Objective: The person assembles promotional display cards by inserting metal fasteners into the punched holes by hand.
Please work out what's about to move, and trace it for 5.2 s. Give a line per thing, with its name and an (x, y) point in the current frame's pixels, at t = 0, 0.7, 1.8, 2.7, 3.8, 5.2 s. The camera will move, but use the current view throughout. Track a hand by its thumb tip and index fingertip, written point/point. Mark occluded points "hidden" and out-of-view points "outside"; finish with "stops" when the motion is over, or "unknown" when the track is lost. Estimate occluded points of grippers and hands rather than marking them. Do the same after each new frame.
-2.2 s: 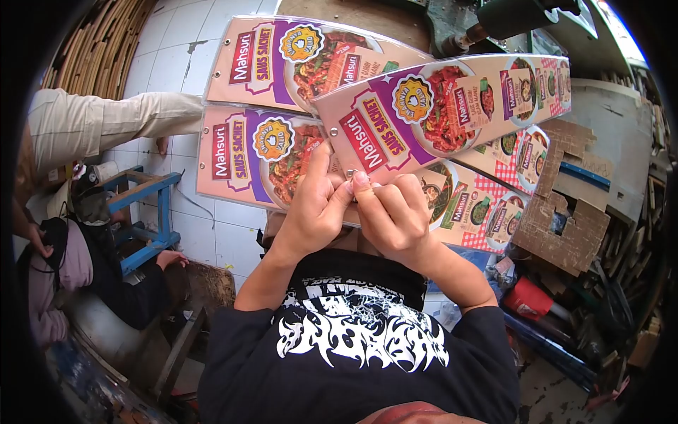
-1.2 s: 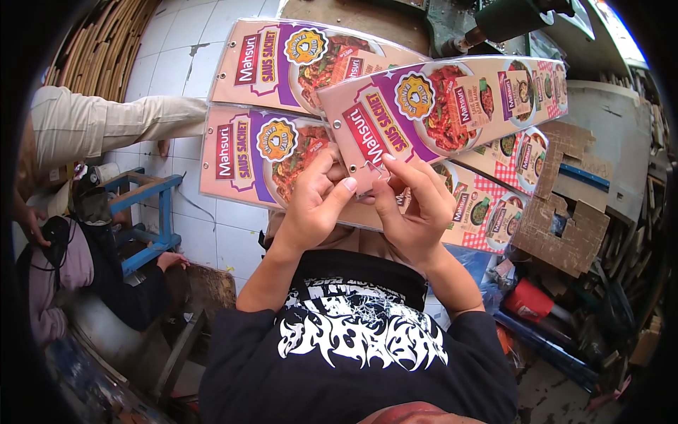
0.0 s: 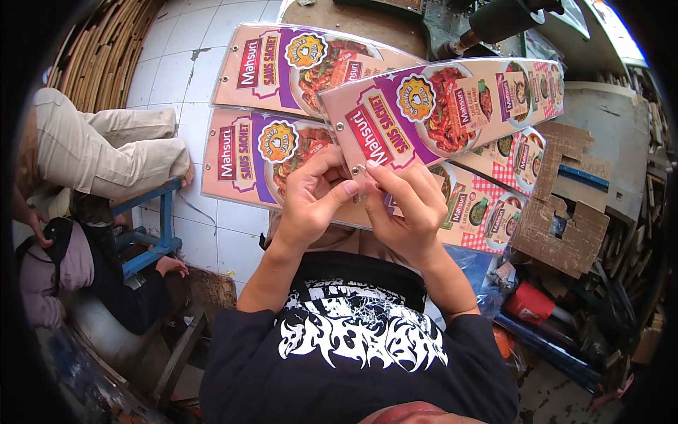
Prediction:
small bent metal wire tool: (362, 166) (364, 166) (359, 169) (369, 166) (369, 167) (429, 188)
left hand: (355, 185)/(360, 159) (354, 183)/(359, 159) (355, 181)/(359, 155) (356, 180)/(358, 153) (356, 181)/(358, 154) (366, 162)/(349, 125)
right hand: (375, 182)/(373, 163) (375, 182)/(376, 163) (374, 179)/(369, 169) (379, 180)/(382, 165) (379, 181)/(383, 163) (417, 200)/(435, 169)

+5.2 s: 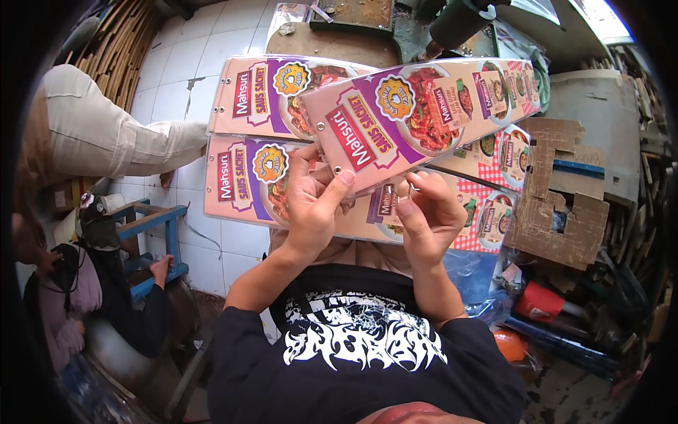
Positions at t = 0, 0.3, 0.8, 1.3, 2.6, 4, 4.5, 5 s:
pink Mahsuri display card: (426, 111) (393, 113) (372, 118) (376, 120) (378, 114) stops
pink Mahsuri display card: (360, 207) (360, 207) (360, 207) (360, 207) (360, 207) (360, 207) (366, 195) (369, 196)
small bent metal wire tool: (404, 191) (431, 190) (435, 186) (438, 174) (448, 166) hidden hidden hidden
left hand: (346, 174)/(331, 143) (288, 171)/(273, 141) (198, 134)/(206, 113) (266, 150)/(245, 114) (314, 156)/(305, 121) (342, 187)/(349, 178) (272, 224)/(266, 215) (223, 181)/(204, 172)
right hand: (394, 203)/(407, 173) (426, 207)/(437, 181) (433, 198)/(443, 174) (439, 184)/(444, 164) (453, 171)/(457, 150) (483, 178)/(492, 166) (484, 179)/(494, 167) (511, 199)/(520, 190)

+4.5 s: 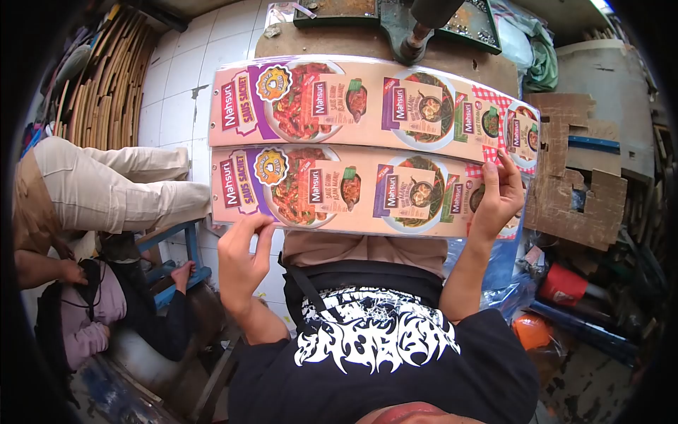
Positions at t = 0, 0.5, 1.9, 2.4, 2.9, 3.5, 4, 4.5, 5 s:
pink Mahsuri display card: (366, 190) (370, 191) (370, 192) (369, 195) (370, 195) (368, 198) (371, 206) (402, 213) (429, 136)
left hand: (273, 227)/(267, 219) (225, 189)/(207, 182) (220, 185)/(208, 173) (220, 183)/(209, 173) (213, 191)/(204, 179) (215, 185)/(203, 166) (210, 191)/(208, 182) (215, 211)/(214, 184) (306, 188)/(295, 157)
right hand: (491, 162)/(501, 149) (523, 182)/(532, 172) (540, 210)/(547, 205) (547, 219)/(551, 212) (539, 210)/(543, 204) (539, 206)/(541, 198) (539, 209)/(541, 200) (576, 236)/(580, 233) (558, 205)/(566, 195)

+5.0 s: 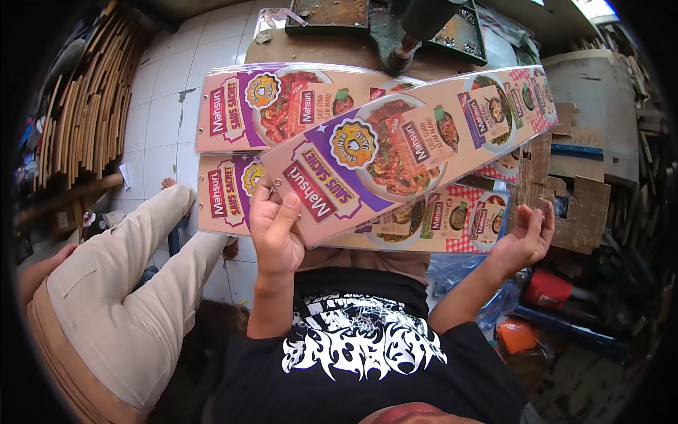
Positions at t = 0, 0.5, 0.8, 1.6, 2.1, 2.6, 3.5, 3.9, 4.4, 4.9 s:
left hand: (293, 196)/(283, 164) (332, 191)/(321, 156) (329, 193)/(318, 161) (321, 196)/(318, 163) (320, 201)/(317, 165) (319, 193)/(317, 164) (319, 192)/(317, 164) (319, 191)/(317, 163) (321, 195)/(319, 165) (320, 197)/(316, 166)
right hand: (539, 211)/(548, 201) (378, 188)/(383, 165) (342, 190)/(338, 167) (337, 192)/(332, 173) (335, 196)/(328, 179) (342, 187)/(334, 163) (340, 192)/(333, 164) (339, 189)/(328, 168) (343, 203)/(325, 176) (339, 188)/(332, 173)

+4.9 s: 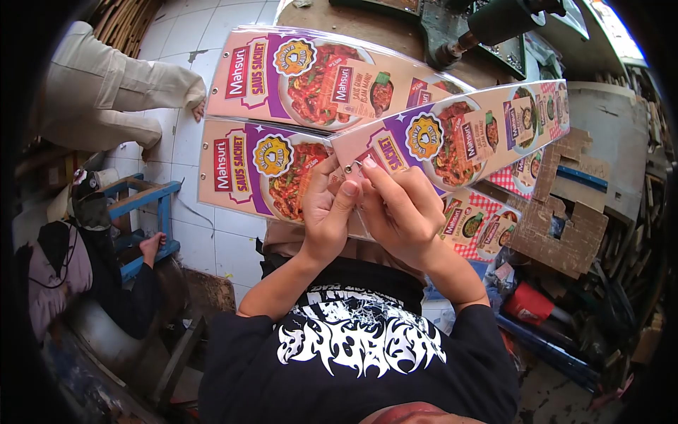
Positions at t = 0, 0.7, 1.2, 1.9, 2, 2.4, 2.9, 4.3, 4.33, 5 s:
left hand: (348, 186)/(346, 150) (347, 182)/(344, 151) (348, 185)/(347, 166) (349, 185)/(346, 169) (349, 187)/(346, 168) (347, 185)/(345, 157) (348, 185)/(342, 153) (351, 189)/(346, 153) (351, 189)/(347, 154) (347, 185)/(341, 160)
right hand: (372, 181)/(372, 164) (370, 185)/(357, 168) (371, 182)/(373, 162) (367, 189)/(362, 166) (367, 188)/(363, 166) (371, 183)/(374, 162) (368, 184)/(364, 163) (369, 190)/(359, 167) (370, 189)/(360, 166) (374, 177)/(372, 156)

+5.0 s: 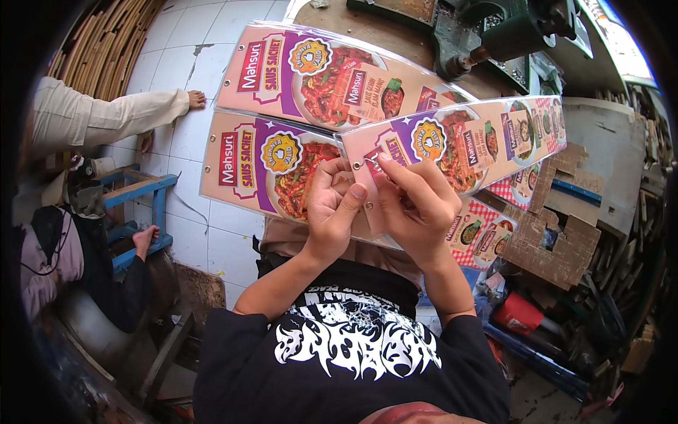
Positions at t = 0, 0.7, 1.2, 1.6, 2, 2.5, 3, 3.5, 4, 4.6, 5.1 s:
small bent metal wire tool: (371, 161) (361, 164) (360, 165) (395, 181) (387, 182) (383, 178) (379, 180) (377, 190) (387, 182) (377, 185) (389, 178)
left hand: (356, 186)/(350, 161) (357, 187)/(352, 159) (357, 190)/(351, 158) (353, 182)/(354, 151) (372, 194)/(367, 150) (369, 194)/(370, 158) (368, 196)/(368, 158) (372, 203)/(370, 164) (369, 201)/(374, 168) (359, 192)/(370, 181) (360, 182)/(371, 175)
right hand: (384, 179)/(385, 158) (374, 184)/(371, 162) (374, 184)/(370, 165) (395, 188)/(399, 169) (392, 195)/(393, 173) (392, 189)/(392, 169) (392, 194)/(392, 175) (391, 202)/(386, 189) (400, 194)/(405, 176) (393, 199)/(387, 183) (400, 189)/(402, 172)

